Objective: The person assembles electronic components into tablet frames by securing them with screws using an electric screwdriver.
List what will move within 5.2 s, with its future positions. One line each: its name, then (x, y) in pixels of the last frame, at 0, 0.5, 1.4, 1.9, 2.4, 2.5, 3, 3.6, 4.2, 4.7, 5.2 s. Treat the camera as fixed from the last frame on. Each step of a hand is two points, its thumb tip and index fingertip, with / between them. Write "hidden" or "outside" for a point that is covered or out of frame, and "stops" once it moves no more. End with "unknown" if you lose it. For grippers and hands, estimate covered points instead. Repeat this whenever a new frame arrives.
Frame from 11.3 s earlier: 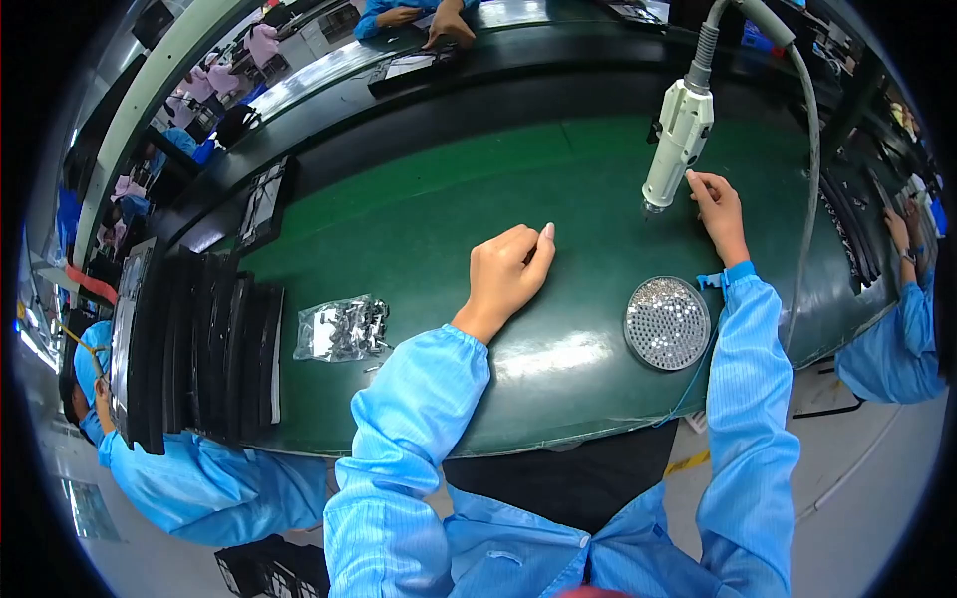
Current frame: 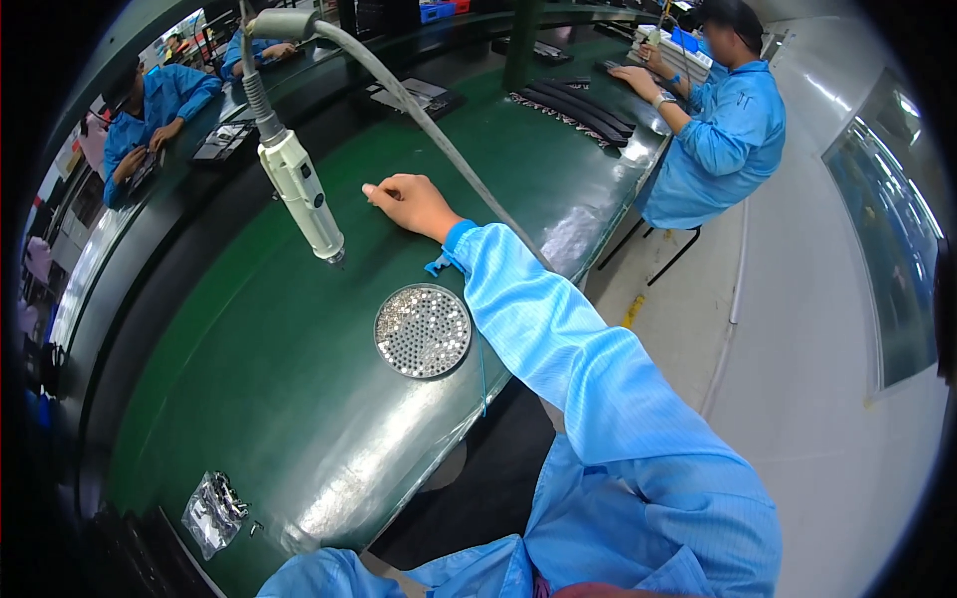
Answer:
white electric screwdriver: (301, 194) (283, 194) (401, 131) (338, 191) (322, 189) (318, 193) (357, 162) (403, 125) (385, 135) (425, 214) (431, 239)
black tablet frame with silver panel: (411, 99) (411, 99) (411, 99) (411, 99) (439, 50) (423, 59) (269, 157) (312, 433) (345, 431) stops
small black electronic component: (256, 526) (256, 526) (256, 526) (256, 526) (256, 526) (256, 526) (256, 526) (256, 526) (256, 526) (256, 526) (256, 547)
right hand: (360, 186)/(373, 201) (243, 244)/(243, 167) (375, 155)/(363, 131) (344, 190)/(343, 165) (346, 185)/(350, 148) (337, 190)/(339, 154) (368, 166)/(371, 143) (369, 161)/(359, 143) (356, 178)/(346, 166) (375, 288)/(345, 257) (389, 304)/(359, 295)

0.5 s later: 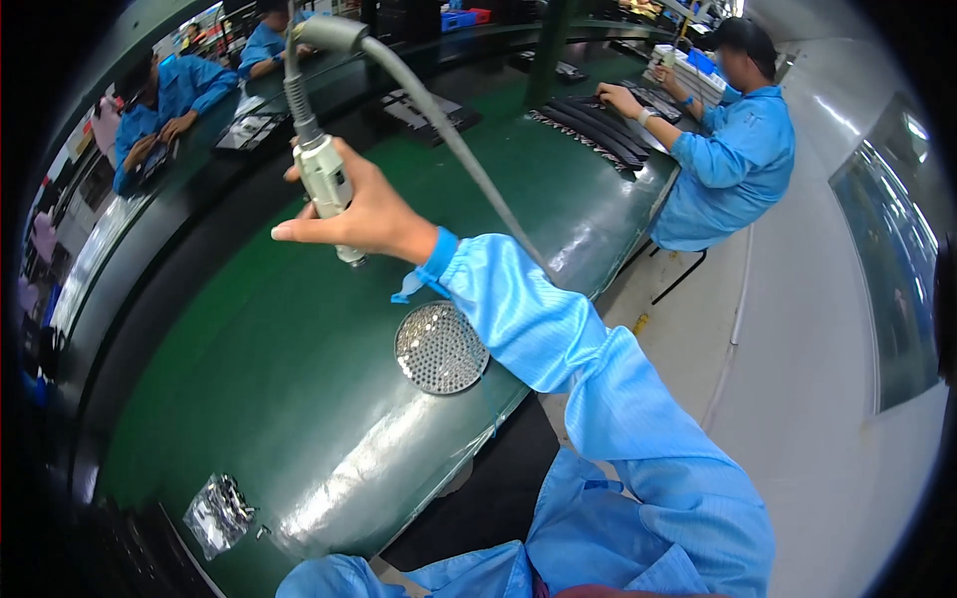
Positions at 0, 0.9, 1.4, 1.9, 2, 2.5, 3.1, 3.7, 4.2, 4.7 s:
white electric screwdriver: (327, 191) (448, 140) (381, 193) (364, 190) (360, 193) (403, 166) (452, 135) (433, 143) (474, 227) (481, 253)
black tablet frame with silver panel: (425, 115) (425, 115) (425, 115) (492, 68) (473, 74) (318, 160) (343, 432) (371, 430) stops
right hand: (288, 238)/(292, 160) (422, 162)/(412, 137) (392, 194)/(392, 170) (393, 189)/(399, 153) (384, 193)/(389, 157) (418, 173)/(422, 150) (416, 168)/(406, 148) (403, 183)/(393, 169) (423, 296)/(393, 262) (435, 311)/(405, 300)

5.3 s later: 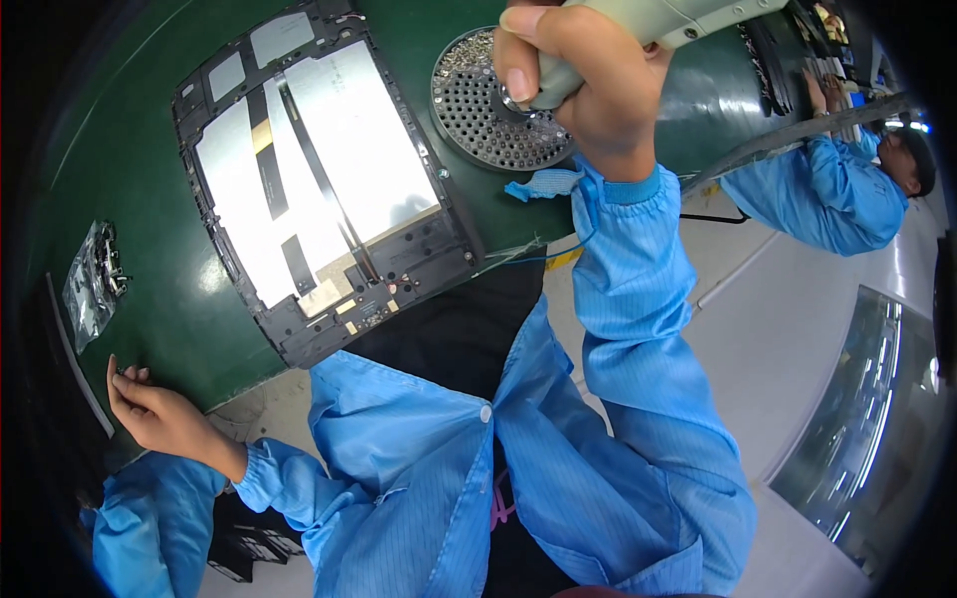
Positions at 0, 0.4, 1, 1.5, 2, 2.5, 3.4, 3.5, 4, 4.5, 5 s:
white electric screwdriver: (636, 27) (630, 29) (613, 30) (618, 26) (628, 21) outside (151, 41) (151, 43) (157, 41) stops
small black electronic component: (121, 371) (125, 364) (119, 360) (122, 358) (118, 358) (116, 288) (195, 73) (196, 74) (191, 73) (205, 67) (208, 64)
left hand: (118, 376)/(115, 359) (117, 383)/(114, 366) (117, 380)/(108, 362) (122, 374)/(114, 366) (127, 368)/(114, 367) (133, 290)/(123, 267) (196, 74)/(209, 70) (197, 75)/(209, 71) (193, 70)/(209, 65) stops
right hand: (529, 18)/outside (525, 19)/outside (525, 19)/(500, 21) (500, 24)/outside outside outside unknown

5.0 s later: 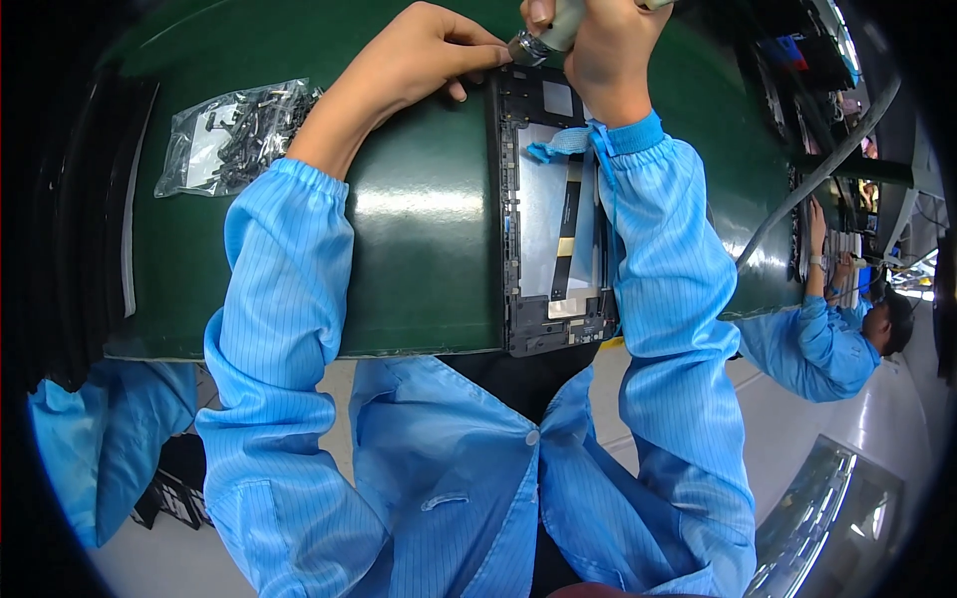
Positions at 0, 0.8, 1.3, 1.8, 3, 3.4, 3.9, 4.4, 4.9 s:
white electric screwdriver: (558, 24) (535, 23) outside (814, 143) (776, 123) (805, 147) (796, 141) (795, 142) (806, 149)
black tablet frame with silver panel: (556, 214) (556, 214) (556, 214) (552, 201) outside outside outside outside outside
left hand: (495, 52)/(491, 55) (499, 48)/(496, 54) (513, 142)/(436, 155) (516, 155)/(459, 142) outside outside outside outside outside
right hand: outside outside outside (784, 130)/(790, 106) (758, 106)/(759, 108) (785, 127)/(786, 117) (777, 120)/(778, 108) (775, 120)/(772, 106) (784, 119)/(789, 111)

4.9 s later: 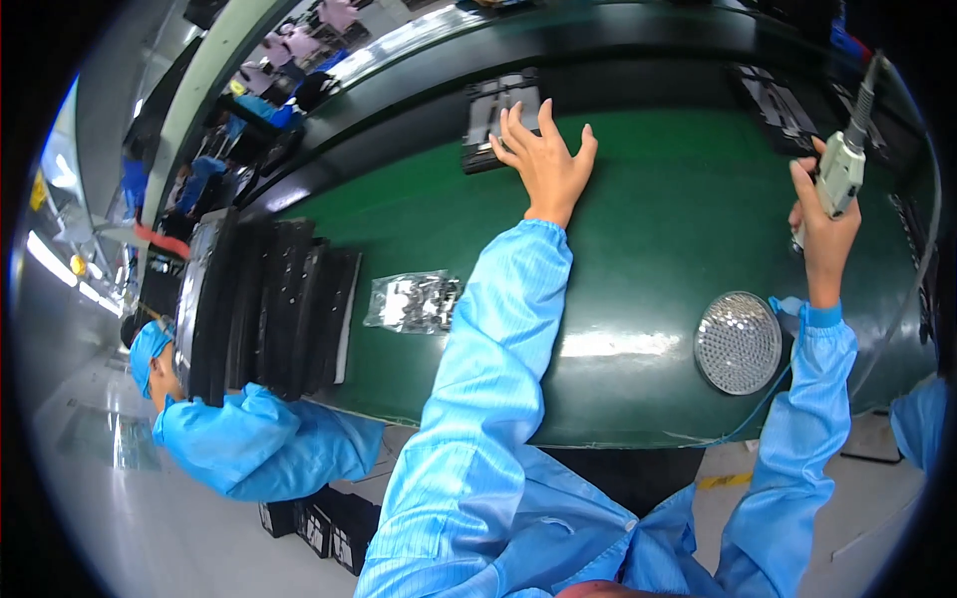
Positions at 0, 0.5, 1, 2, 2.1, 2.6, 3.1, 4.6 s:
white electric screwdriver: (837, 176) (855, 176) (812, 191) (840, 168) (833, 168) (841, 171) (816, 274) (816, 286)
black tablet frame with silver panel: (778, 106) (778, 106) (778, 106) (595, 347) (597, 359) (614, 357) stops
left hand: (579, 131)/(534, 102) (617, 148)/(600, 169) (770, 139)/(738, 123) (546, 362)/(521, 316) (557, 380)/(531, 331) (468, 276)/(450, 274) (440, 226)/(435, 218) (518, 201)/(508, 186)
right hand: (798, 162)/(806, 146) (830, 173)/(834, 163) (803, 196)/(821, 178) (805, 161)/(806, 146) (801, 161)/(802, 144) (808, 172)/(806, 146) (799, 242)/(788, 199) (772, 282)/(750, 272)

